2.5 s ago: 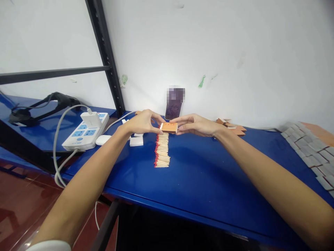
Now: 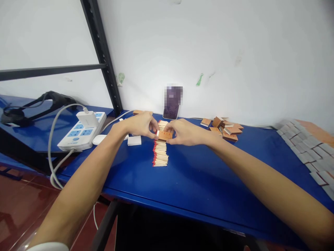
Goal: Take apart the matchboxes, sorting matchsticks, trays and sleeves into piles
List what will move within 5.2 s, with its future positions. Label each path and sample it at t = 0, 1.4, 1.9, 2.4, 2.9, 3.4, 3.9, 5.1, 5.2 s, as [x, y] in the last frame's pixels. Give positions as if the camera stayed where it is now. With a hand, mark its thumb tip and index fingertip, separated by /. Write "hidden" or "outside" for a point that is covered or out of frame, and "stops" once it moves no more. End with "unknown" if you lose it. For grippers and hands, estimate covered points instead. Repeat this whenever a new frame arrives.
orange matchbox sleeve: [165, 135] [209, 113] [209, 117] hidden hidden hidden hidden hidden hidden
white matchbox tray: [158, 134] [162, 136] [159, 119] hidden hidden hidden hidden hidden hidden
orange matchbox sleeve: hidden hidden hidden hidden hidden hidden outside [209, 114] [200, 116]
white matchbox tray: hidden hidden hidden hidden hidden hidden hidden [204, 117] [195, 116]
orange matchbox: hidden hidden hidden hidden hidden hidden outside [199, 133] [199, 133]
left hand: [158, 140]/[157, 135] [158, 142]/[155, 134] [154, 124]/[153, 118] [134, 112]/[128, 112] [134, 110]/[130, 113] [148, 106]/[147, 109] [152, 108]/[150, 113] [164, 112]/[166, 113] [162, 110]/[166, 109]
right hand: [168, 141]/[170, 139] [211, 117]/[213, 112] [204, 117]/[207, 116] [187, 125]/[188, 124] outside/[316, 82] outside outside [203, 121]/[205, 114] [197, 121]/[199, 114]

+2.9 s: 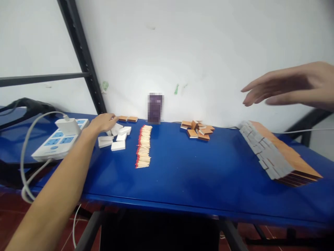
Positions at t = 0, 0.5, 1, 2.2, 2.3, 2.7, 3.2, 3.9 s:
orange matchbox sleeve: hidden hidden [297, 165] [182, 120] [175, 121] [152, 139] [150, 139] [147, 144]
white matchbox tray: hidden hidden hidden [179, 122] [171, 122] [158, 130] [143, 139] [140, 144]
orange matchbox: hidden hidden [288, 178] [176, 136] stops
left hand: [119, 117]/[116, 120] [131, 113]/[131, 116] [135, 115]/[134, 120] [145, 119]/[148, 119] [143, 117]/[147, 116] [144, 142]/[152, 131] [144, 144]/[146, 135] [140, 149]/[142, 141]
right hand: [263, 89]/[247, 96] [292, 172]/[314, 168] [272, 169]/[298, 161] [178, 126]/[179, 119] [173, 126]/[174, 120] [152, 140]/[149, 134] [153, 140]/[157, 140] [149, 150]/[147, 140]

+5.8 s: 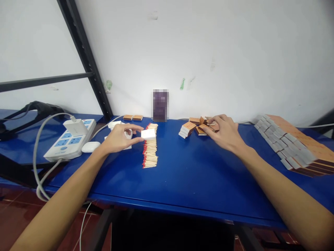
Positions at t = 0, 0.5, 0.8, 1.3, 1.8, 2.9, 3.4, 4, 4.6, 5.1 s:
white matchbox tray: [148, 134] [118, 131] hidden hidden hidden hidden hidden hidden hidden hidden
orange matchbox sleeve: [189, 125] [188, 126] [188, 127] [181, 137] [181, 137] [177, 141] [176, 141] [165, 149] [155, 139] [155, 135]
white matchbox tray: hidden hidden hidden hidden hidden hidden hidden [157, 146] [150, 133] [148, 142]
left hand: [143, 138]/[143, 130] [122, 130]/[124, 132] [139, 137]/[140, 131] [158, 174]/[165, 152] [155, 165]/[158, 160] [151, 153]/[156, 141] [144, 167]/[157, 142] [146, 142]/[149, 137] [146, 140]/[151, 132] [150, 145]/[155, 133]
right hand: [204, 127]/[208, 126] [187, 134]/[184, 124] [187, 132]/[184, 124] [182, 142]/[176, 131] [182, 142]/[176, 131] [177, 148]/[173, 132] [177, 149]/[170, 142] [173, 160]/[159, 160] [154, 148]/[151, 133] [147, 142]/[160, 131]

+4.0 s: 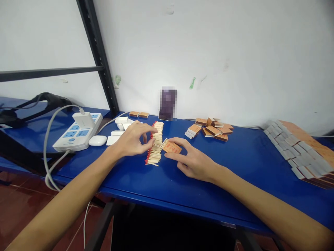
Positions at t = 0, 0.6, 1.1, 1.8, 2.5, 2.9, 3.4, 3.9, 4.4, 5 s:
orange matchbox sleeve: [173, 147] [163, 136] [164, 132] [162, 138] [161, 149] [170, 150] [220, 118] [220, 128] hidden hidden
white matchbox tray: [164, 144] [158, 130] [156, 139] [153, 139] [151, 147] [155, 149] [156, 148] [156, 146] [137, 121] [123, 121]
left hand: [153, 139]/[157, 134] [154, 138]/[159, 130] [157, 142]/[163, 131] [155, 145]/[160, 135] [150, 152]/[153, 144] [149, 152]/[153, 144] [151, 151]/[153, 144] [152, 149]/[153, 141] [134, 124]/[139, 115] [125, 122]/[127, 115]
right hand: [180, 159]/[165, 158] [162, 145]/[160, 130] [156, 139]/[169, 129] [160, 142]/[169, 135] [162, 155]/[163, 147] [172, 156]/[173, 148] [218, 120]/[223, 119] [216, 127]/[224, 127] [201, 135]/[194, 124] [190, 137]/[182, 125]

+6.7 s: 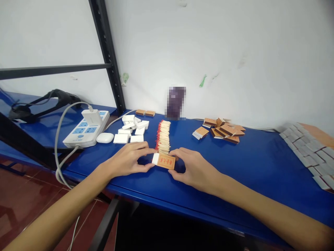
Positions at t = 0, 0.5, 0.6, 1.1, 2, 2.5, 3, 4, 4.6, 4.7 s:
orange matchbox sleeve: [166, 162] [197, 155] [211, 141] [228, 126] hidden hidden hidden hidden hidden hidden
white matchbox tray: [156, 159] [159, 159] [158, 159] [159, 157] [135, 150] [125, 147] [124, 147] [121, 148] stops
orange matchbox sleeve: [201, 132] [201, 132] [201, 132] [201, 132] [201, 132] [201, 132] [200, 132] [176, 153] [164, 168] [163, 169]
white matchbox tray: hidden hidden hidden hidden hidden hidden hidden [166, 154] [153, 164] [152, 166]
red-tipped matchstick: hidden hidden hidden hidden [155, 178] [156, 170] hidden hidden hidden hidden
left hand: [153, 162]/[158, 152] [151, 162]/[157, 152] [151, 162]/[157, 152] [151, 160]/[156, 149] [121, 131]/[125, 132] [122, 136]/[124, 135] [132, 138]/[136, 139] [165, 162]/[172, 147] [152, 170]/[160, 158] [152, 172]/[158, 161]
right hand: [172, 169]/[168, 159] [202, 160]/[199, 152] [215, 148]/[214, 140] [234, 125]/[234, 121] [156, 181]/[159, 181] [163, 165]/[165, 169] [205, 138]/[195, 129] [179, 160]/[170, 149] [167, 157]/[172, 173] [164, 169]/[166, 167]

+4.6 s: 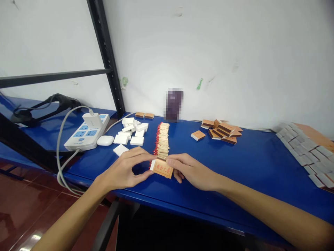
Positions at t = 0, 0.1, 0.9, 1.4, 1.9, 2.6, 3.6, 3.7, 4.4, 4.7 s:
orange matchbox sleeve: [163, 169] [162, 171] [170, 173] [224, 139] [233, 126] hidden hidden hidden hidden hidden
white matchbox tray: [153, 165] [152, 168] [154, 169] [155, 170] [155, 170] [156, 169] [138, 141] [139, 141] [139, 147] [139, 147]
left hand: [152, 171]/[160, 159] [152, 174]/[158, 163] [148, 173]/[154, 162] [147, 174]/[152, 163] [147, 172]/[152, 163] [147, 174]/[151, 163] [136, 147]/[134, 140] [136, 147]/[133, 139] [150, 174]/[152, 152] [153, 179]/[156, 152]
right hand: [166, 159]/[171, 173] [164, 170]/[166, 168] [177, 183]/[173, 173] [225, 146]/[226, 140] [231, 120]/[234, 125] [190, 165]/[192, 167] [154, 179]/[165, 180] [154, 178]/[159, 176] [158, 165]/[161, 170] [159, 160]/[161, 164]

